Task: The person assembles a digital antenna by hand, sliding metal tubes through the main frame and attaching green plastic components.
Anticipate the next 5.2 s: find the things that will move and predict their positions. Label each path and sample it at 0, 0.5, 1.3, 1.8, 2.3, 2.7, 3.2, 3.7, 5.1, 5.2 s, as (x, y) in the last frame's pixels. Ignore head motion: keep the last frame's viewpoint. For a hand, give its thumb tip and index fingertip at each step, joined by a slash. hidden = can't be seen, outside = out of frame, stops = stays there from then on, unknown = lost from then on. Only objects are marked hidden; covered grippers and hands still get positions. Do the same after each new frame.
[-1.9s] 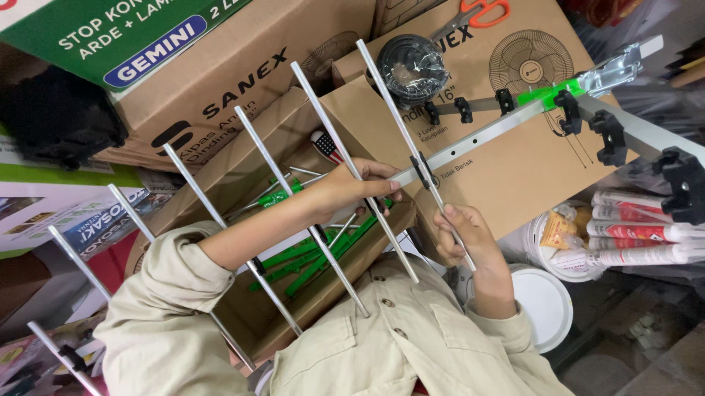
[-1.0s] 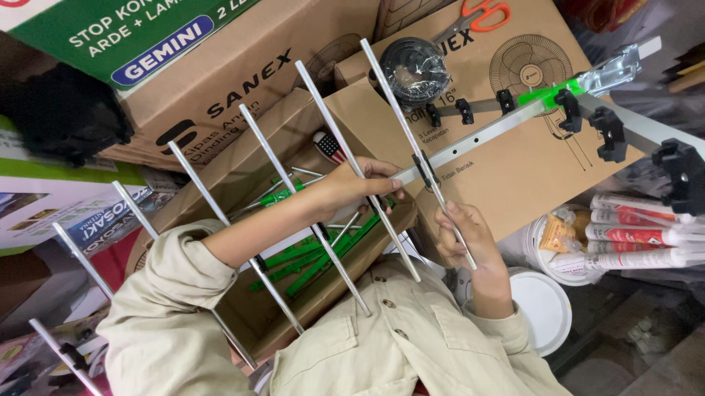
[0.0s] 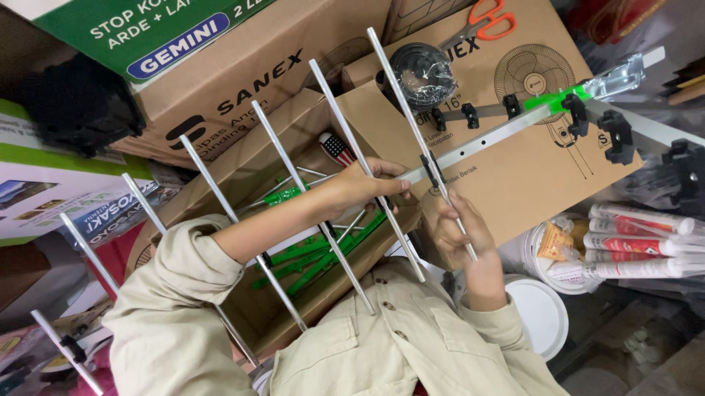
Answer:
left hand: (407, 185)/(414, 184) (404, 180)/(412, 184) (405, 177)/(413, 182) (402, 177)/(411, 180) (347, 155)/(343, 118) (336, 225)/(330, 191) (338, 227)/(329, 197) stops
right hand: (455, 193)/(455, 216) (466, 198)/(450, 220) (461, 210)/(450, 214) (450, 206)/(446, 200) (453, 202)/(451, 199) (453, 202)/(452, 197) (395, 232)/(398, 218) (402, 223)/(389, 224) (402, 236)/(393, 224) (401, 235)/(392, 224)

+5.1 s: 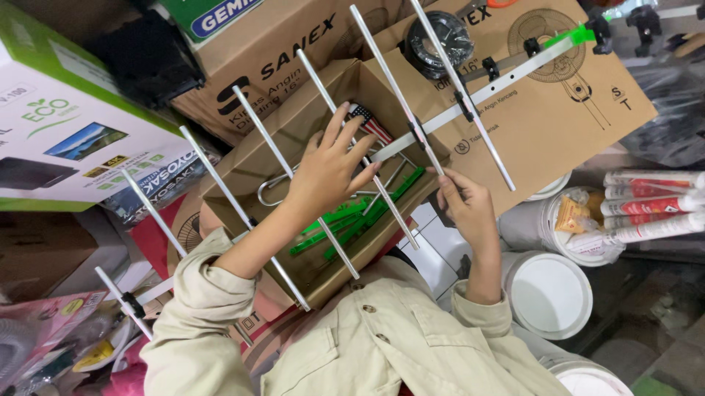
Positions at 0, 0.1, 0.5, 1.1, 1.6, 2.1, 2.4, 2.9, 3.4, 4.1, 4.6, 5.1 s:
aluminium antenna frame with cross rods: (419, 132) (418, 132) (417, 133) (431, 133) (436, 136) (431, 141) (436, 140) (438, 141) (441, 134) (461, 115) (450, 111) (459, 105)
long metal tube: (460, 88) (459, 90) (458, 89) (471, 89) (505, 83) (505, 88) (508, 86) (528, 77) (577, 81) hidden hidden hidden
left hand: (377, 165)/(369, 140) (377, 167)/(370, 142) (377, 169)/(372, 131) (301, 224)/(282, 177) (331, 199)/(332, 178) (335, 199)/(337, 178) (325, 204)/(320, 173) (305, 223)/(282, 224) (338, 186)/(313, 186) (320, 182)/(294, 156) (341, 209)/(328, 201) (314, 186)/(277, 149)
right hand: (443, 179)/(431, 171) (441, 179)/(430, 171) (437, 178)/(427, 171) (449, 176)/(445, 169) (484, 161)/(479, 158) (381, 212)/(386, 183) (368, 212)/(371, 189) (391, 201)/(394, 180) (432, 172)/(438, 153) (466, 142)/(468, 124) (469, 133)/(467, 116) (481, 121)/(482, 103)

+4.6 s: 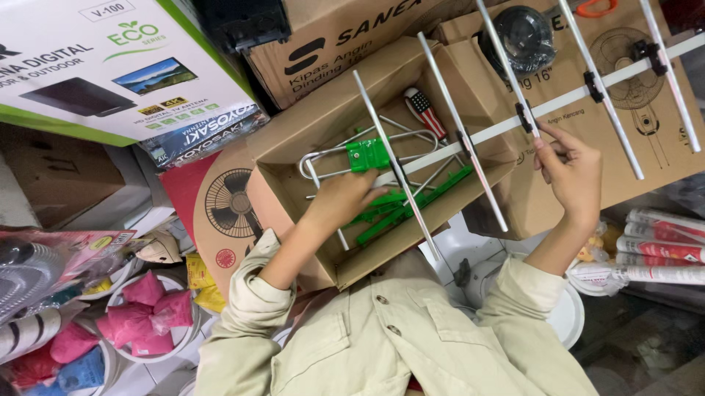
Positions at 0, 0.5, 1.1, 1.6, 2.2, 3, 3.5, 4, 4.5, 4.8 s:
aluminium antenna frame with cross rods: (527, 117) (532, 112) (534, 122) (535, 126) (520, 124) (521, 115) (540, 96) (536, 96) (510, 110) (501, 108)
left hand: (385, 193)/(371, 182) (366, 164)/(342, 118) (350, 162)/(305, 119) (344, 156)/(323, 128) (375, 156)/(391, 155) (386, 131)/(401, 131) (401, 84)/(405, 72) (400, 85)/(398, 87) (370, 124)/(367, 124) (364, 115)/(357, 113)
right hand: (537, 143)/(538, 125) (552, 133)/(556, 114) (555, 143)/(560, 126) (487, 171)/(521, 139) (524, 151)/(522, 134) (537, 139)/(538, 122) (542, 126)/(550, 106) (521, 126)/(532, 112) (428, 199)/(425, 190) (431, 204)/(418, 198)

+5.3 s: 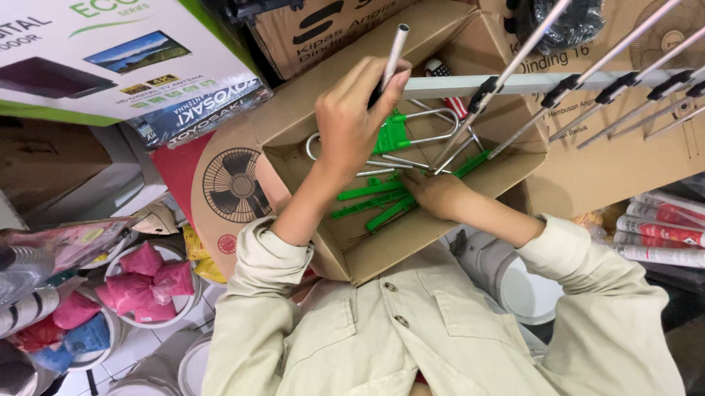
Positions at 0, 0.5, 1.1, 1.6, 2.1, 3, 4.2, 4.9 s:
aluminium antenna frame with cross rods: (551, 82) (556, 85) (555, 86) (559, 87) (561, 87) (564, 88) (562, 87) (557, 102)
left hand: (406, 75)/(400, 67) (399, 81)/(396, 75) (399, 83)/(395, 80) (400, 84)/(395, 81) (400, 85)/(395, 82) (399, 88)/(395, 84) (399, 92)/(396, 87) (386, 145)/(394, 132)
right hand: (423, 194)/(404, 175) (420, 189)/(402, 171) (414, 187)/(404, 178) (419, 189)/(404, 181) (425, 183)/(418, 178) (423, 178)/(419, 172) (419, 192)/(404, 178) (459, 174)/(456, 158)

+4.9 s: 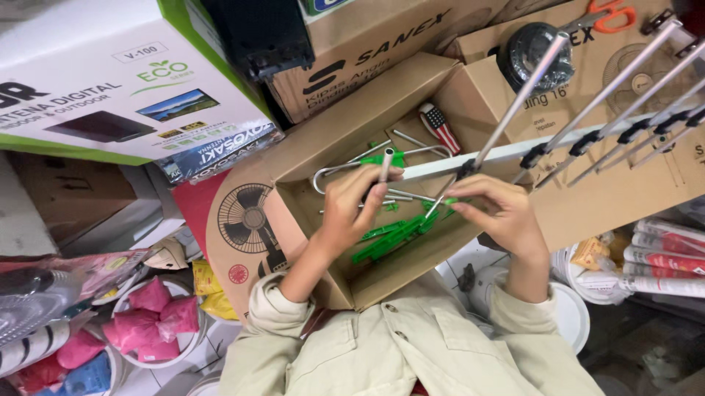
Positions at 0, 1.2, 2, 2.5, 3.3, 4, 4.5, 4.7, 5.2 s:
small green end cap: (449, 202) (397, 158) (396, 161) (394, 165) (387, 158) stops
left hand: (387, 183)/(394, 172) (392, 198)/(396, 173) (390, 194)/(394, 179) (388, 195)/(394, 179) (386, 189)/(393, 175) (381, 186)/(391, 181) stops
right hand: (454, 207)/(451, 193) (407, 148)/(406, 149) (396, 170)/(397, 152) (396, 173)/(399, 157) (389, 173)/(392, 148) (392, 161)/(391, 151) (391, 161)/(394, 150) (421, 164)/(425, 148) (600, 178)/(583, 185)

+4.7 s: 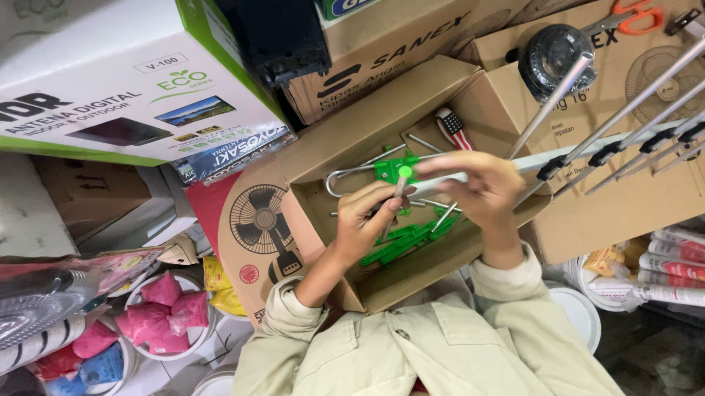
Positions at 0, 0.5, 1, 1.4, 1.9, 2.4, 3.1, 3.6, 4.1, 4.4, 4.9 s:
aluminium antenna frame with cross rods: (551, 158) (560, 160) (556, 158) (570, 151) (580, 155) (579, 164) (567, 162) (566, 147) (583, 150) (581, 154) (568, 145)
small green end cap: (405, 172) (403, 168) (399, 162) (407, 130) (370, 124) (372, 125) (369, 128) (366, 136) (383, 150) (386, 146) (387, 143)
left hand: (398, 199)/(408, 189) (398, 196)/(405, 185) (397, 192)/(404, 180) (406, 177)/(413, 168) (383, 179)/(396, 175) (381, 173)/(395, 178) (375, 168)/(389, 173) (375, 171)/(383, 183) (395, 187)/(397, 201) (397, 183)/(394, 202) (431, 221)/(423, 179)
right hand: (437, 179)/(442, 163) (617, 193)/(598, 200) (558, 165)/(545, 169) (560, 166)/(552, 160) (572, 165)/(560, 162) (577, 175)/(569, 177) (587, 173)/(574, 175) (536, 177)/(564, 166) (520, 170)/(527, 162) (522, 167)/(525, 162) (532, 158)/(533, 150)

